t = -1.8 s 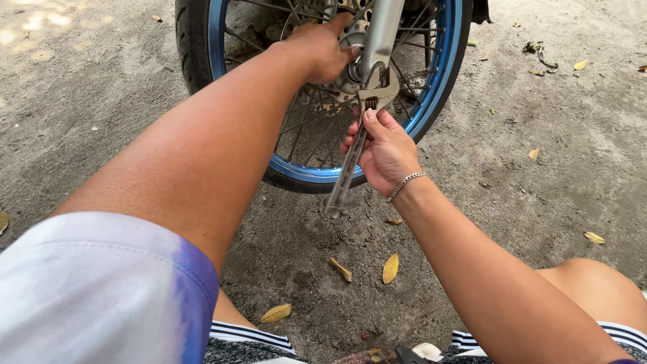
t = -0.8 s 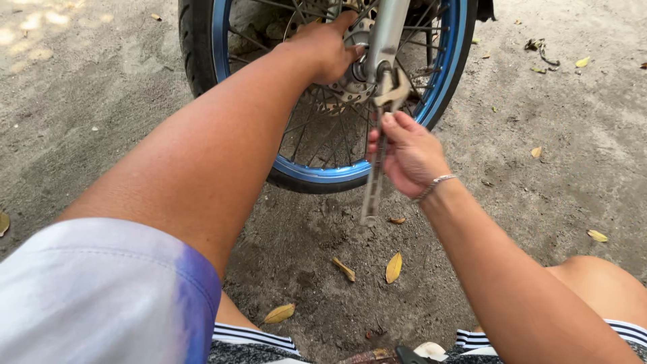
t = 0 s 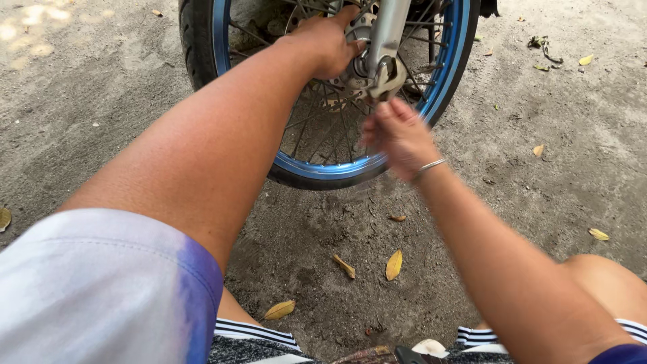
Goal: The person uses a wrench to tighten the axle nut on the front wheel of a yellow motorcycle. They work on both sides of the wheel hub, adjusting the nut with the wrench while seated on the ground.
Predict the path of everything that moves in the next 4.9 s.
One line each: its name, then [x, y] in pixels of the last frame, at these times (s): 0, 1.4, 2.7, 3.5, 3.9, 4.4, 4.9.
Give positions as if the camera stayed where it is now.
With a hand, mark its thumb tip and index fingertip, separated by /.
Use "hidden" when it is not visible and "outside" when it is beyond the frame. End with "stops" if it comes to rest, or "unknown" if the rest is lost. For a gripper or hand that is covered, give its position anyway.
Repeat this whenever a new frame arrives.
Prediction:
silver adjustable wrench: [378, 106] [359, 125] [446, 77] [368, 122] [445, 72] [376, 132] [344, 125]
left hand: [360, 46]/[352, 4] [361, 46]/[354, 5] [358, 47]/[353, 5] [357, 45]/[352, 2] [357, 43]/[353, 0] [358, 41]/[351, 6] [359, 41]/[351, 17]
right hand: [379, 99]/[375, 106] [370, 98]/[359, 108] [432, 83]/[428, 83] [374, 107]/[365, 110] [430, 72]/[425, 66] [382, 101]/[374, 105] [366, 97]/[354, 103]

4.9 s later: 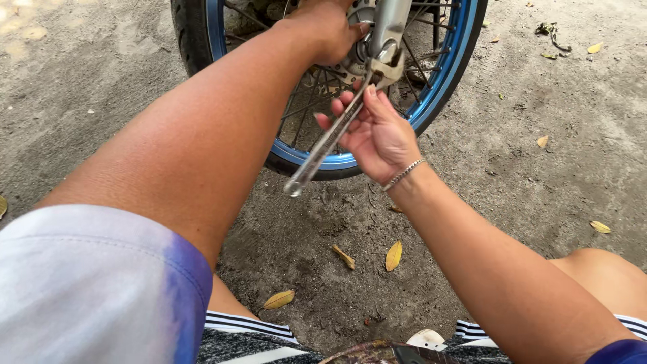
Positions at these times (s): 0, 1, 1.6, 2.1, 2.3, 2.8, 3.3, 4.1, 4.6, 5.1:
silver adjustable wrench: [349, 116] [365, 130] [430, 71] [393, 131] [361, 133] [444, 74] [374, 130] [460, 88] [406, 131] [353, 130]
left hand: [365, 28]/[356, 2] [362, 29]/outside [361, 26]/outside [362, 33]/outside [361, 35]/outside [360, 34]/outside [361, 36]/outside [358, 36]/outside [362, 37]/outside [363, 40]/outside
right hand: [371, 86]/[360, 93] [379, 100]/[374, 101] [418, 80]/[407, 72] [399, 102]/[390, 106] [374, 105]/[365, 107] [424, 73]/[424, 84] [381, 101]/[374, 106] [431, 74]/[432, 75] [414, 107]/[402, 114] [370, 107]/[362, 112]

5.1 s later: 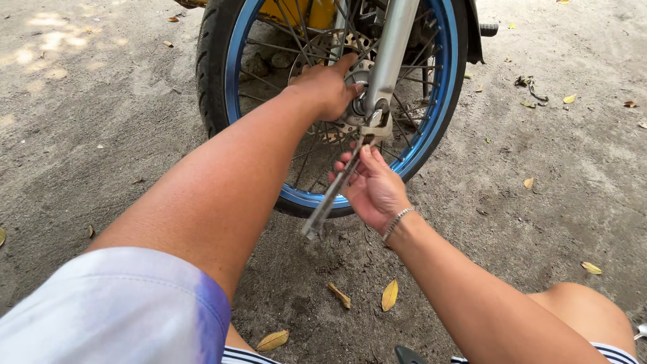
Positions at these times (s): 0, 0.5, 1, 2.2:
silver adjustable wrench: [351, 167] [455, 108] [371, 173] [376, 181]
right hand: [366, 147]/[359, 151] [429, 114]/[427, 114] [380, 146]/[372, 152] [387, 147]/[377, 152]

